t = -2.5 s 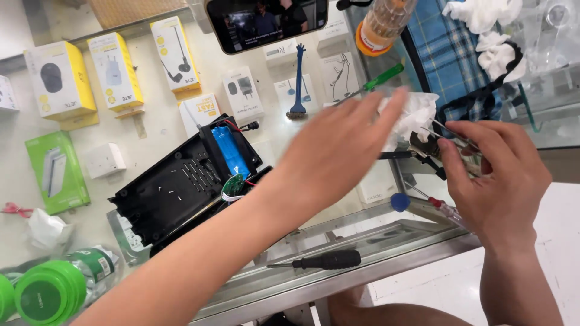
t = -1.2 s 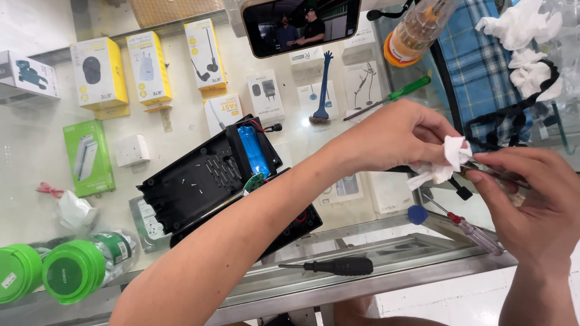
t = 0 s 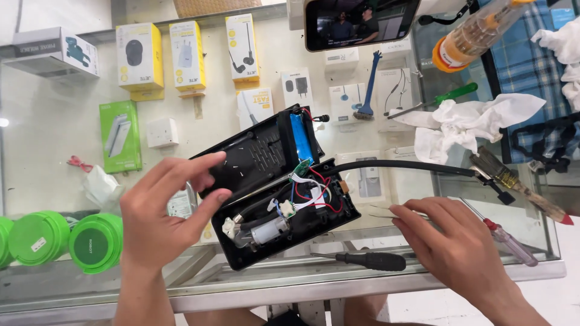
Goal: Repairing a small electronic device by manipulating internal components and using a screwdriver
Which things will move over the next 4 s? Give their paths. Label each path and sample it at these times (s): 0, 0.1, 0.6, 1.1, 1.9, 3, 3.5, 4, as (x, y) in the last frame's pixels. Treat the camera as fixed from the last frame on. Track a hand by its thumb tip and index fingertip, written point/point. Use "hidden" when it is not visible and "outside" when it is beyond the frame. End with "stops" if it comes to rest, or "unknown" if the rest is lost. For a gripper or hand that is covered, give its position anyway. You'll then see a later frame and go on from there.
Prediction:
left hand: (227, 186)/(221, 162) (227, 189)/(225, 170) (263, 235)/(246, 216) (245, 222)/(242, 223) (245, 223)/(240, 221) (256, 224)/(235, 210) stops
right hand: (396, 220)/(396, 212) (392, 227)/(393, 214) (354, 274)/(360, 244) (358, 276)/(364, 246) stops

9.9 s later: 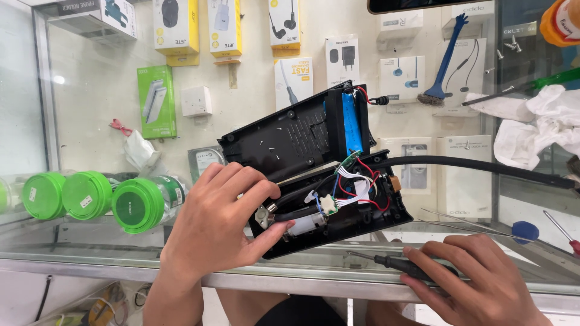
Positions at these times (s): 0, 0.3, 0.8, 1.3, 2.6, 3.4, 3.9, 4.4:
left hand: (290, 218)/(270, 199) (290, 218)/(270, 199) (290, 219)/(270, 199) (290, 219)/(270, 199) (257, 182)/(260, 177) (257, 182)/(244, 190) (297, 214)/(278, 187) (286, 209)/(285, 174)

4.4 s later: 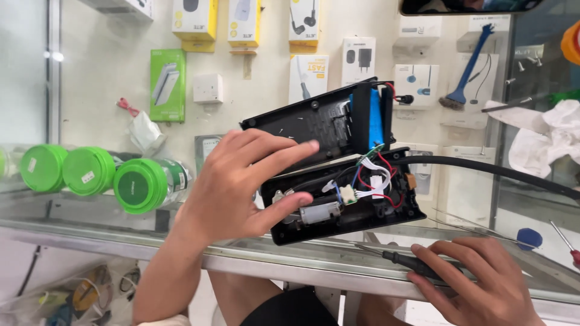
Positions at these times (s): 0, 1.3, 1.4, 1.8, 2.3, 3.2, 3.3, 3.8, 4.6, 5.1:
black screwdriver: (413, 264) (435, 263) (435, 262) (440, 261) (442, 258) outside outside (392, 322) (372, 307) (362, 296)
small motor pump assembly: (310, 213) (295, 218) (294, 219) (303, 225) (300, 223) (316, 239) (317, 238) (317, 237) (337, 237) (340, 233)
open black device casing: (335, 163) (335, 163) (335, 163) (335, 163) (335, 163) (334, 171) (332, 169) (334, 166) (344, 157) (342, 150)
left hand: (311, 192)/(312, 158) (272, 215)/(297, 208) (273, 217)/(299, 210) (290, 228)/(308, 215) (284, 231)/(306, 215) (315, 247)/(318, 222) (315, 246)/(318, 220) (317, 243)/(314, 220) (338, 234)/(327, 213) (339, 228)/(324, 212)
right hand: (408, 275)/(417, 248) (432, 268)/(437, 252) (433, 267)/(439, 252) (437, 267)/(445, 252) (440, 268)/(454, 249) outside/(401, 308) outside/(399, 309) (390, 321)/(399, 308) (355, 306)/(394, 292) (350, 294)/(377, 297)

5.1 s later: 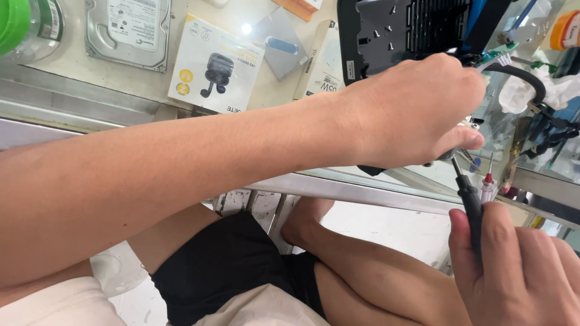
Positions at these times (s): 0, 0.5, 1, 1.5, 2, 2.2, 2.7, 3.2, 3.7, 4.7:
black screwdriver: (472, 210) (466, 204) (460, 200) (463, 201) (474, 212) (463, 216) (442, 212) (445, 212) (446, 213) (439, 211)
small motor pump assembly: (453, 148) (450, 137) (442, 139) (443, 142) (445, 140) (446, 140) (452, 137) (454, 137) (464, 135) (464, 136)
open black device casing: (421, 54) (422, 58) (417, 60) (420, 68) stops
left hand: (480, 140)/(444, 121) (427, 150)/(455, 107) (413, 136)/(441, 139) (421, 150)/(449, 146) (427, 151)/(452, 147) (429, 153)/(455, 146) (438, 150)/(462, 146) (444, 149)/(467, 145) (454, 143)/(476, 144) (453, 146)/(477, 145)
right hand: (460, 209)/(489, 211) (456, 207)/(484, 209) (453, 207)/(482, 208) (450, 217)/(480, 207) (476, 248)/(465, 228) (430, 244)/(451, 244) (428, 258)/(432, 249) (439, 249)/(443, 236) (460, 245)/(432, 234) (448, 232)/(420, 225)

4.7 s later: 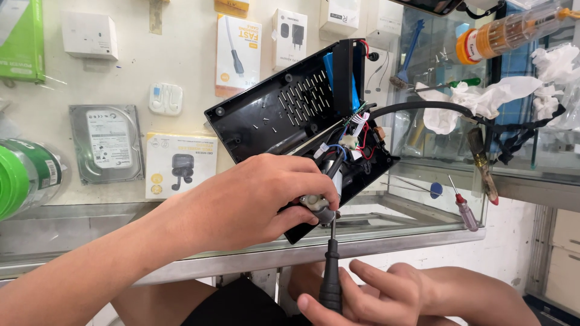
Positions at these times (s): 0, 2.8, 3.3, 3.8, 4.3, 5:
black screwdriver: (332, 273) (339, 282) (361, 283) (350, 284) stops
right hand: (348, 292)/(309, 294) (371, 294)/(378, 322) outside/(394, 289) (362, 313)/(376, 302) (357, 306)/(367, 300) (338, 322)/outside

